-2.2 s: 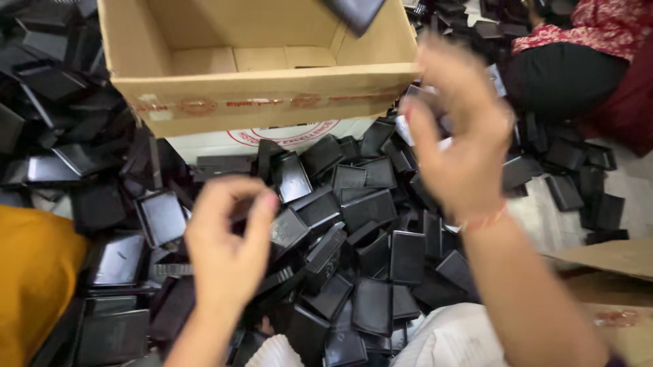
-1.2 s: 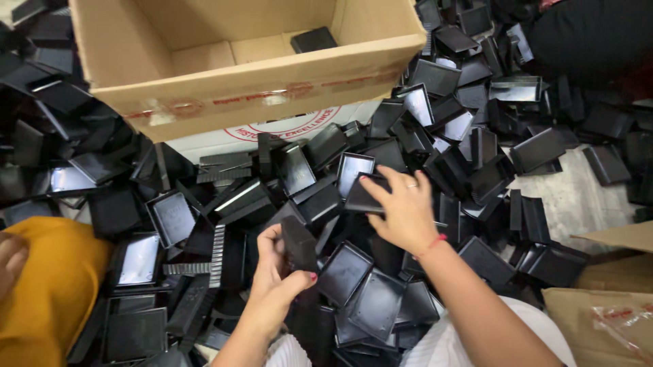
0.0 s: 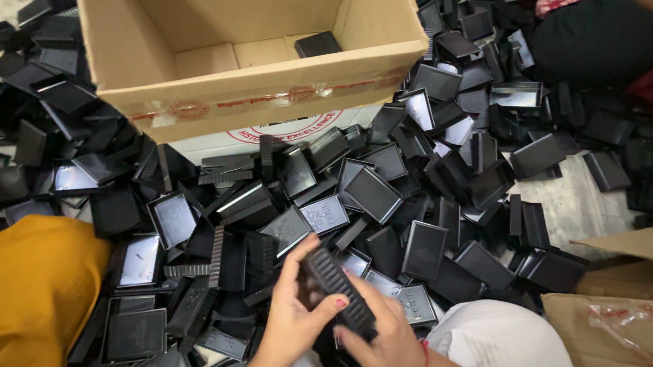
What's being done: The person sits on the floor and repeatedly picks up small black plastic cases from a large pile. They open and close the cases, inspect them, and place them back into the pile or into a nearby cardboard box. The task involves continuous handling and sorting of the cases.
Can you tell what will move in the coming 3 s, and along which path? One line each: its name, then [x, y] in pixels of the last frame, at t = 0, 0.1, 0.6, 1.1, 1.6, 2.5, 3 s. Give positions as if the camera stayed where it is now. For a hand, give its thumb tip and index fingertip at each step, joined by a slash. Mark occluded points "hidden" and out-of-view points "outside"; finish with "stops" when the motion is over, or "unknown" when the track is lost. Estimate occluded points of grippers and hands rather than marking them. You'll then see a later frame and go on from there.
ribbed black plastic case half: [335, 285] [328, 296] outside hidden hidden hidden hidden
black plastic case lid: [343, 290] [332, 307] hidden hidden hidden hidden hidden
ribbed black plastic case half: hidden hidden hidden [289, 261] [322, 260] [329, 279] outside
black plastic case lid: hidden hidden hidden [357, 232] [345, 268] [335, 282] hidden
left hand: [337, 299]/[313, 245] [327, 285]/[302, 261] [261, 128]/[222, 77] [289, 281]/[281, 273] [333, 260]/[305, 222] [310, 281]/[296, 251] [238, 96]/[193, 60]
right hand: [341, 329]/[347, 273] [339, 333]/[337, 290] [363, 237]/[355, 210] [369, 232]/[371, 224] [355, 272]/[340, 238] [334, 314]/[333, 265] [389, 210]/[394, 190]

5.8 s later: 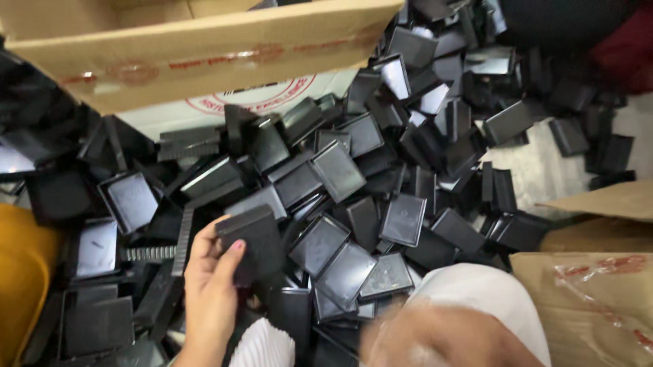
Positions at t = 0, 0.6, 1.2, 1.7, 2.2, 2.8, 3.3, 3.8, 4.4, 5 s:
ribbed black plastic case half: [251, 245] [266, 281] [304, 286] [304, 263] [298, 268] [299, 289] [183, 11] stops
black plastic case lid: hidden [333, 265] [324, 265] [316, 266] [304, 269] [295, 297] hidden hidden hidden hidden
black plastic case lid: hidden hidden [364, 223] [364, 223] [364, 223] [364, 223] [361, 221] [347, 212] [351, 218] [333, 242]
embossed black plastic case half: hidden [258, 209] [258, 209] [258, 209] [258, 209] [258, 209] [258, 209] [235, 202] [237, 193] [237, 193]
left hand: [239, 245]/[233, 222] [264, 267]/[269, 241] [285, 285]/[299, 239] [308, 290]/[293, 237] [295, 292]/[279, 242] [314, 314]/[291, 287] [274, 217]/[269, 201] [227, 253]/[224, 227] [308, 252]/[309, 235] [298, 247]/[289, 219]
right hand: outside/[363, 350] [354, 256]/[336, 233] [337, 275]/[308, 237] [324, 290]/[313, 250] [324, 299]/[308, 265] [316, 315]/[306, 275] [358, 220]/[370, 191] [341, 229]/[346, 189] [365, 215]/[346, 203] [342, 242]/[323, 227]

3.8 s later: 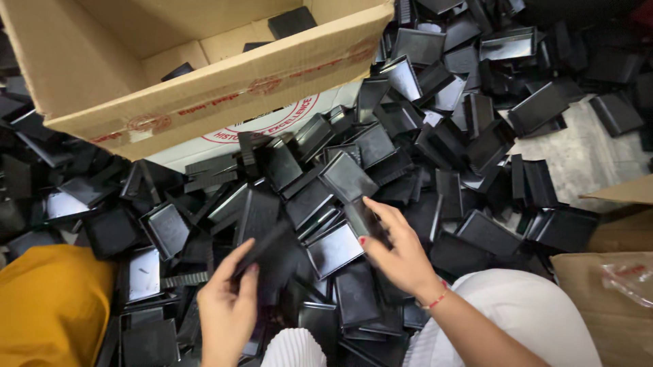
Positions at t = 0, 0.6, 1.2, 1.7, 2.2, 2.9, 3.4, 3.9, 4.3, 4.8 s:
black plastic case lid: [365, 224] [371, 230] [355, 256] [337, 265] [323, 280] hidden hidden hidden hidden hidden
ribbed black plastic case half: [335, 250] [332, 239] [326, 263] [321, 277] [315, 279] [165, 20] hidden hidden hidden hidden
ribbed black plastic case half: hidden hidden hidden hidden hidden hidden hidden [283, 224] [310, 243] [300, 256]
black plastic case lid: hidden hidden hidden hidden hidden [343, 272] [342, 269] [351, 248] [358, 228] [329, 255]
left hand: [255, 272]/[251, 247] [333, 265]/[333, 248] [320, 264]/[310, 235] [338, 286]/[307, 235] [335, 301]/[298, 249] [183, 136]/[137, 121] [312, 282]/[292, 232] [286, 237]/[272, 212] [304, 261]/[290, 232] [314, 275]/[299, 231]
right hand: [362, 242]/[364, 201] [386, 225]/[366, 214] [365, 254]/[345, 239] [350, 285]/[335, 248] [341, 323]/[329, 268] [361, 241]/[358, 222] [339, 303]/[330, 252] [338, 293]/[330, 251] [376, 231]/[352, 214] [343, 283]/[330, 240]

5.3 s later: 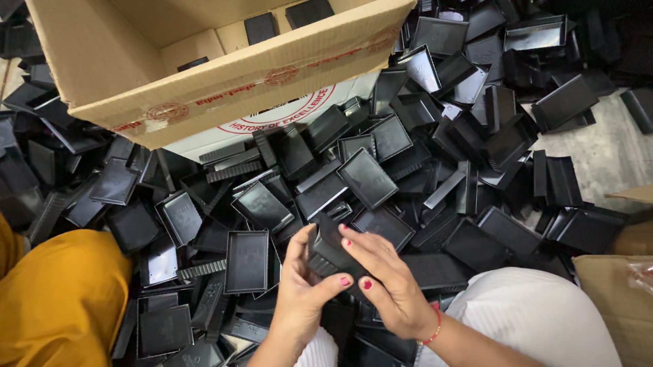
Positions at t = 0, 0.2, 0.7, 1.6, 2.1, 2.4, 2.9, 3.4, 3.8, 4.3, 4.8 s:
ribbed black plastic case half: [326, 260] [319, 261] [316, 291] hidden hidden hidden hidden hidden hidden hidden hidden
black plastic case lid: [339, 250] [333, 264] [323, 293] hidden hidden hidden hidden hidden hidden hidden hidden
ribbed black plastic case half: hidden hidden hidden [361, 232] [344, 251] [340, 268] hidden hidden hidden hidden hidden
black plastic case lid: hidden hidden hidden [306, 259] [323, 261] [332, 274] hidden hidden hidden hidden hidden
ribbed black plastic case half: hidden hidden hidden hidden hidden hidden hidden hidden [369, 197] [362, 244] [343, 230]
black plastic case lid: hidden hidden hidden hidden hidden hidden hidden hidden [332, 206] [331, 208] [303, 241]
left hand: [345, 278]/[318, 227] [337, 280]/[311, 232] [336, 293]/[285, 263] [324, 279]/[301, 235] [326, 266]/[314, 232] [322, 268]/[312, 243] [267, 184]/[194, 145] [316, 218]/[316, 209] [331, 206]/[314, 192] [342, 226]/[319, 206] [322, 256]/[296, 218]
right hand: [363, 282]/[345, 242] [357, 301]/[340, 254] [345, 305]/[337, 263] [367, 248]/[365, 230] [358, 275]/[347, 233] [350, 298]/[341, 247] [386, 221]/[389, 192] [374, 212]/[375, 186] [379, 217]/[385, 203] [357, 253]/[342, 217] [386, 225]/[364, 207]

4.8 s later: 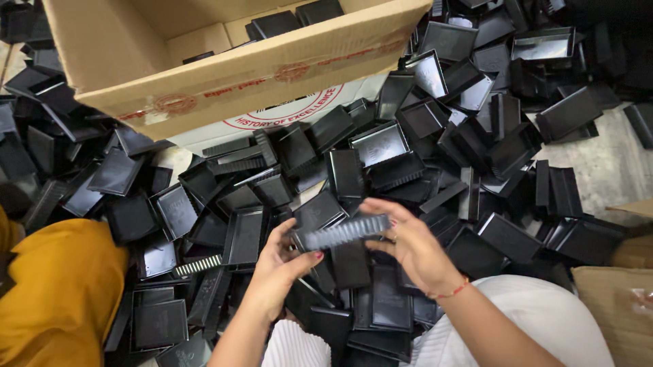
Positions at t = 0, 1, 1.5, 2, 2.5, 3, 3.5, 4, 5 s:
ribbed black plastic case half: [345, 231] [337, 248] [335, 280] hidden hidden hidden hidden hidden hidden
black plastic case lid: [304, 241] [323, 257] [331, 287] hidden hidden hidden hidden hidden hidden
ribbed black plastic case half: hidden hidden hidden hidden hidden [328, 173] [336, 222] [326, 245] [336, 265]
black plastic case lid: hidden hidden hidden [361, 231] [352, 234] [358, 244] [355, 240] [339, 255] [351, 252]
left hand: [322, 256]/[297, 218] [326, 265]/[312, 228] [340, 277]/[318, 254] [153, 73]/[101, 29] [337, 209]/[323, 179] [314, 198]/[310, 189] [336, 242]/[324, 223] [331, 259]/[316, 214] [346, 274]/[328, 221]
right hand: [389, 228]/[366, 209] [354, 269]/[342, 233] [346, 305]/[332, 269] [374, 218]/[381, 193] [356, 243]/[363, 203] [376, 243]/[366, 229] [362, 245]/[347, 231] [347, 292]/[336, 265] [369, 267]/[353, 230]

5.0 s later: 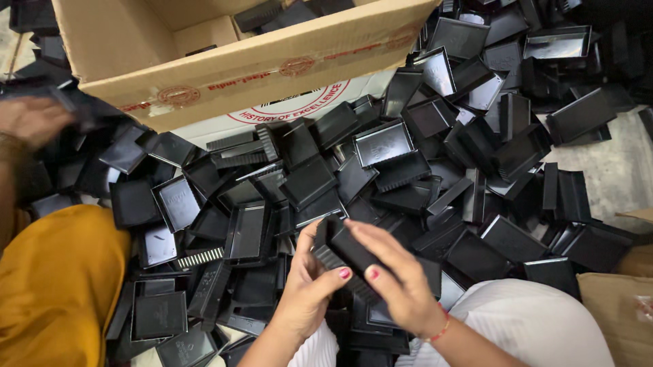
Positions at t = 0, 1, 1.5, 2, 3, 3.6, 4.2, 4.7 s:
ribbed black plastic case: hidden hidden [392, 219] [346, 239] [356, 236] [349, 252] hidden hidden
black plastic case lid: hidden hidden hidden [420, 214] [420, 214] [420, 214] [420, 214] [383, 242]
left hand: [346, 274]/[329, 220] [232, 97]/[183, 52] [360, 232]/[371, 215] [324, 230]/[331, 212] [355, 249]/[339, 207] [338, 255]/[319, 223] [230, 72]/[222, 13] [367, 216]/[372, 183]
right hand: [370, 269]/[355, 231] [451, 198]/[457, 158] [402, 215]/[413, 208] [369, 242]/[359, 214] [382, 248]/[371, 210] [347, 292]/[352, 239] [405, 217]/[440, 171] [374, 265]/[367, 215]

